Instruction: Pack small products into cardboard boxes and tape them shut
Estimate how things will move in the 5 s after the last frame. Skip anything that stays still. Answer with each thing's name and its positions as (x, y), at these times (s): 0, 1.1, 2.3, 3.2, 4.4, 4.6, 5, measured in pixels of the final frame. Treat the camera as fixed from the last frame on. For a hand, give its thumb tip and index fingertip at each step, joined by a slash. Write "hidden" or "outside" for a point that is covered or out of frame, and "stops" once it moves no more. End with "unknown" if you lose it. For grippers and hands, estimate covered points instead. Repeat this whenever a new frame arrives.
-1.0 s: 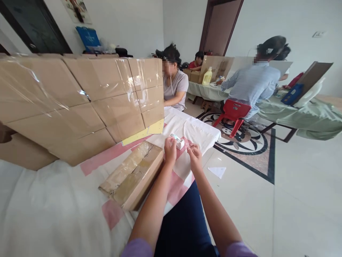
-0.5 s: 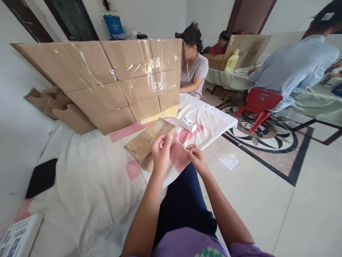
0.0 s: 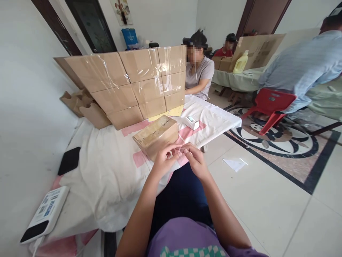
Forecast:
strip of clear tape: (180, 148) (183, 162) (182, 162) (162, 158) (153, 159) (153, 156) (141, 137)
left hand: (182, 153)/(183, 147) (181, 162)/(180, 167) (182, 159)/(178, 168) (160, 156)/(161, 159) (147, 162)/(148, 162) (148, 159)/(148, 155) (138, 139)/(136, 137)
right hand: (184, 149)/(181, 154) (185, 165)/(186, 172) (185, 163)/(184, 169) (164, 157)/(166, 160) (159, 155)/(159, 158) (159, 155)/(159, 158) (159, 146)/(160, 152)

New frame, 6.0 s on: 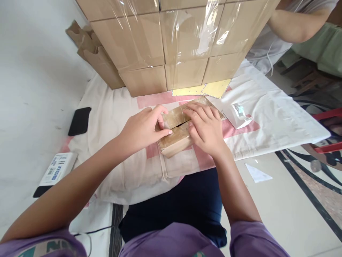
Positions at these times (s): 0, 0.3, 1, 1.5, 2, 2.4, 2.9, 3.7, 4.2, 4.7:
taped brown cardboard box: (182, 127) (183, 127) (183, 124) (222, 165) (260, 127) (285, 103) (280, 96) (259, 70) (257, 65) (257, 65)
left hand: (170, 131)/(167, 118) (168, 128)/(170, 120) (163, 114)/(164, 115) (154, 108)/(162, 117) (158, 116)/(159, 118) (175, 127)/(171, 130) (175, 130)/(175, 132) stops
right hand: (191, 123)/(181, 113) (190, 125)/(181, 119) (209, 123)/(219, 94) (262, 186)/(286, 149) unknown

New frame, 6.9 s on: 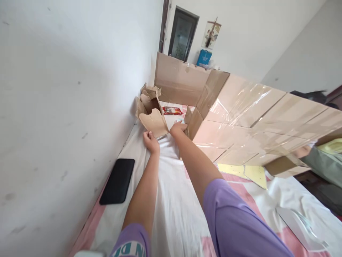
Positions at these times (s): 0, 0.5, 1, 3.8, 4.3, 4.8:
cardboard box with black print: (153, 121) (157, 121) (163, 120) hidden hidden hidden
small pink and white packet: hidden (171, 138) (171, 176) outside outside outside
right hand: (170, 132)/(178, 121) (167, 138)/(169, 130) (180, 200)/(178, 168) outside unknown

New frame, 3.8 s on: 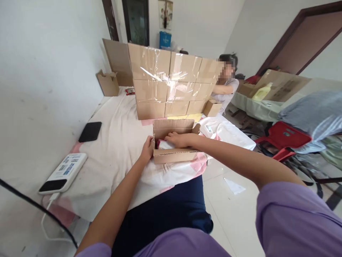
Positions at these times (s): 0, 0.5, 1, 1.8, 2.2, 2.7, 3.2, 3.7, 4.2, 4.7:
small pink and white packet: (166, 145) (174, 144) (174, 144) hidden hidden hidden hidden hidden hidden hidden
right hand: (173, 148)/(164, 142) (210, 134)/(198, 134) (207, 149)/(205, 136) (192, 149)/(194, 141) stops

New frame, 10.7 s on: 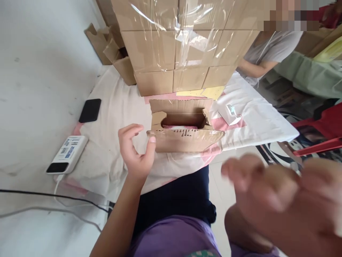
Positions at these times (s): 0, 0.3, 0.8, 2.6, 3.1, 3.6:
cardboard box with black print: (183, 128) (179, 123) (177, 118) (170, 123) (167, 122) (167, 124)
left hand: (151, 137)/(143, 128) (158, 125)/(145, 97) (157, 112)/(158, 100) unknown
right hand: (308, 197)/(255, 146) (200, 121)/(209, 105) (198, 112)/(202, 96) (202, 113)/(196, 111) (203, 112)/(197, 109) (247, 119)/(242, 122)

